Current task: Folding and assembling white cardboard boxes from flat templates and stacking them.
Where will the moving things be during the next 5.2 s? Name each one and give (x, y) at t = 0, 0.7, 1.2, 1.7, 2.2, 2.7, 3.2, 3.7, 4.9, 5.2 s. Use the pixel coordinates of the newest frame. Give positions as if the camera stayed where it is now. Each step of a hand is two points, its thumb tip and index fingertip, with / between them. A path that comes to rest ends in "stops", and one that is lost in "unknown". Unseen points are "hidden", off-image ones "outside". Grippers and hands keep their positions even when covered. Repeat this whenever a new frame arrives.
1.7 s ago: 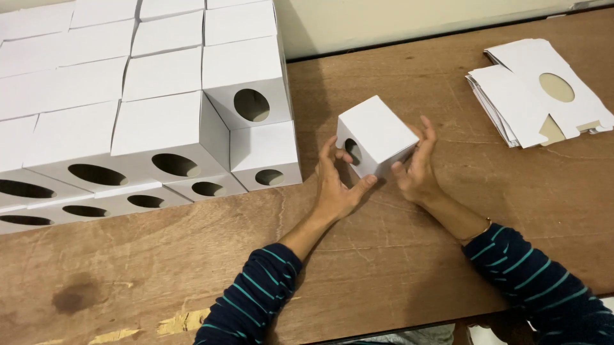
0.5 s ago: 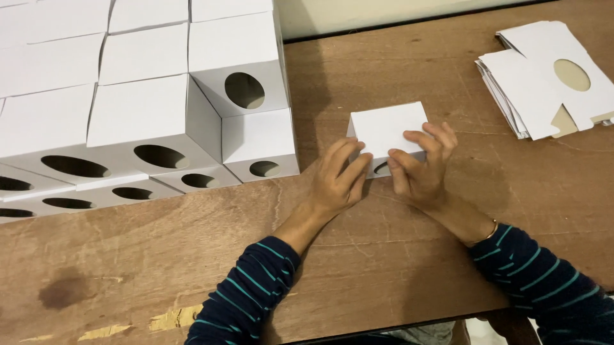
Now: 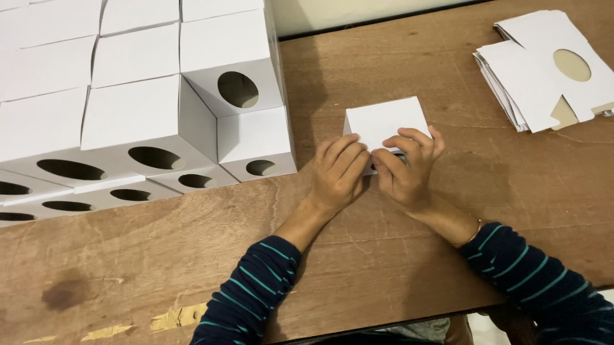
white cardboard box with oval window: (386, 131) (378, 114) (379, 132) (383, 124) (374, 125) (377, 124) (375, 126) (372, 125) (373, 127) (353, 127)
left hand: (366, 160)/(370, 153) (362, 150)/(367, 147) (368, 150)/(372, 145) (370, 148)/(377, 146) (369, 145)/(378, 146) (382, 144)/(385, 145) (361, 145)/(360, 145) (344, 142)/(343, 139) (344, 143)/(334, 130) (337, 154)/(315, 140)
right hand: (370, 151)/(373, 153) (372, 145)/(372, 149) (376, 144)/(376, 147) (381, 143)/(381, 146) (388, 142)/(390, 144) (393, 141)/(394, 142) (397, 140)/(399, 143) (403, 138)/(405, 143) (375, 155)/(411, 106) (363, 159)/(424, 104)

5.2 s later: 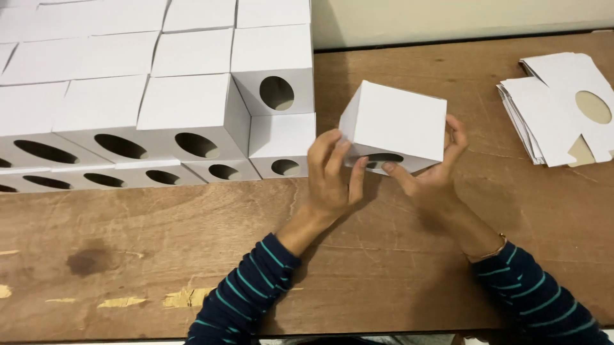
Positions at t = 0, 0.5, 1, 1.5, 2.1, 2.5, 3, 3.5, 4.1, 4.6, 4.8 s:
white cardboard box with oval window: (395, 128) (277, 112) (274, 109) (279, 101) stops
white cardboard box template with oval window: (572, 109) (572, 109) (572, 109) (572, 109) (572, 109) outside outside outside outside outside outside
left hand: (363, 158)/(347, 142) (295, 169)/(272, 150) (298, 170)/(275, 149) (312, 171)/(295, 158) (458, 174)/(444, 149) (504, 124)/(475, 103) (532, 130)/(510, 105) (545, 128)/(535, 108) (526, 123)/(537, 114) (563, 121)/(521, 92) (581, 131)/(524, 88)
right hand: (385, 166)/(450, 121) (292, 149)/(331, 104) (302, 164)/(323, 119) (314, 168)/(335, 118) (516, 97)/(528, 90) (559, 109)/(587, 100) (569, 117)/(610, 109) (569, 122)/(610, 111) outside outside (608, 115)/outside

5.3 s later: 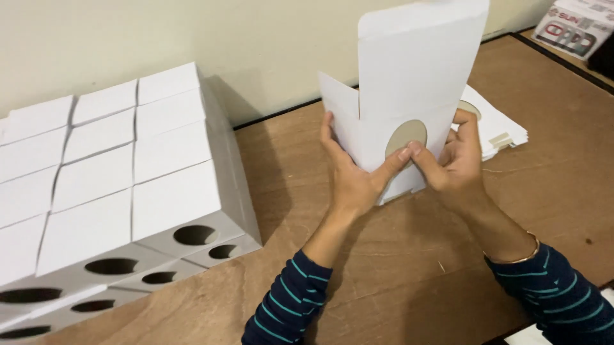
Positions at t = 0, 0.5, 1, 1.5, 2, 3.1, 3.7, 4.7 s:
white cardboard box template with oval window: (401, 115) (360, 119) (277, 166) (229, 195) (213, 306) (214, 268) (214, 269) (240, 241)
left hand: (410, 154)/(325, 108) (359, 177)/(262, 117) (262, 199)/(261, 183) (235, 185)/(236, 188) (313, 228)/(293, 209) (275, 203)/(300, 205) (287, 209)/(307, 214) (281, 188)/(296, 200)
right hand: (413, 145)/(438, 113) (383, 130)/(457, 69) (378, 137)/(431, 59) (335, 156)/(410, 78) (308, 200)/(317, 204) (330, 172)/(339, 202) (345, 187)/(346, 205) (345, 164)/(341, 191)

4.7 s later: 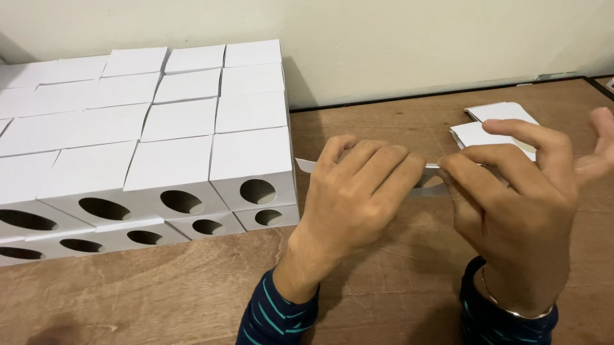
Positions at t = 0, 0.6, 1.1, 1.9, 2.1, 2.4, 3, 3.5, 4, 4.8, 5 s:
white cardboard box template with oval window: (430, 176) (431, 169) (440, 170) (437, 179) (436, 182) (429, 184) (426, 188) (434, 184) (433, 173) (444, 167) (444, 170)
left hand: (405, 151)/(411, 168) (406, 158)/(422, 170) (409, 160)/(424, 172) (402, 153)/(413, 167) (401, 161)/(419, 168) (406, 157)/(415, 165) (398, 157)/(416, 166) (407, 152)/(421, 173) (403, 147)/(414, 166) (384, 139)/(378, 162) (404, 153)/(411, 168)
right hand: (455, 147)/(444, 174) (450, 159)/(443, 180) (456, 165)/(446, 176) (466, 155)/(450, 172) (463, 164)/(437, 175) (452, 151)/(436, 175) (445, 157)/(438, 171) (461, 160)/(440, 173) (449, 155)/(450, 169) (501, 143)/(495, 166) (489, 145)/(476, 152)

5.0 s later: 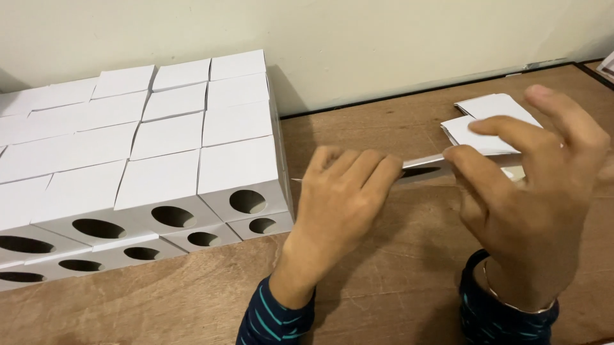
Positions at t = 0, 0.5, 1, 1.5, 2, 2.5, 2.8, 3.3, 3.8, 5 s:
white cardboard box template with oval window: (422, 171) (435, 101) (432, 144) (429, 192) (421, 176) (410, 166) (407, 165) (413, 163) (410, 147) (415, 155)
left hand: (382, 157)/(391, 171) (340, 127)/(336, 125) (350, 143)/(226, 147) (412, 172)/(414, 162) (406, 165)/(401, 161) (395, 155)/(403, 158) (388, 156)/(397, 157) (393, 186)/(399, 160) (379, 145)/(396, 161) (384, 144)/(405, 167)
right hand: (464, 144)/(452, 152) (499, 132)/(509, 108) (466, 156)/(496, 94) (441, 185)/(428, 162) (436, 151)/(437, 168) (424, 148)/(419, 166) (415, 149)/(420, 164) (419, 147)/(425, 164) (423, 147)/(426, 163) (447, 149)/(429, 170)

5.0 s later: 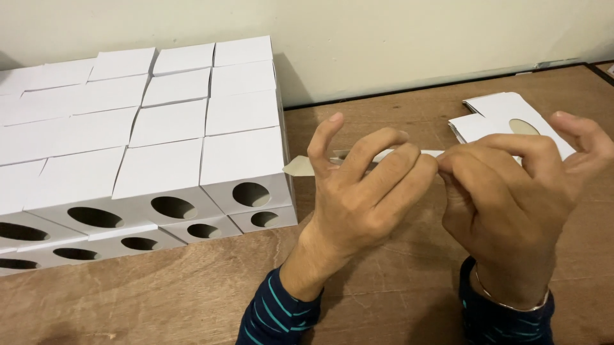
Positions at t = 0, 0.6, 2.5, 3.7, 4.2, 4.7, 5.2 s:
white cardboard box template with oval window: (434, 156) (434, 150) (474, 91) (489, 107) (435, 164) (428, 164) (423, 182)
left hand: (402, 143)/(422, 169) (399, 145)/(419, 162) (351, 120)/(351, 119) (417, 157)/(404, 130) (400, 232)/(370, 79) (410, 239)/(362, 78) (412, 266)/(402, 129)
right hand: (468, 151)/(445, 172) (465, 161)/(470, 159) unknown

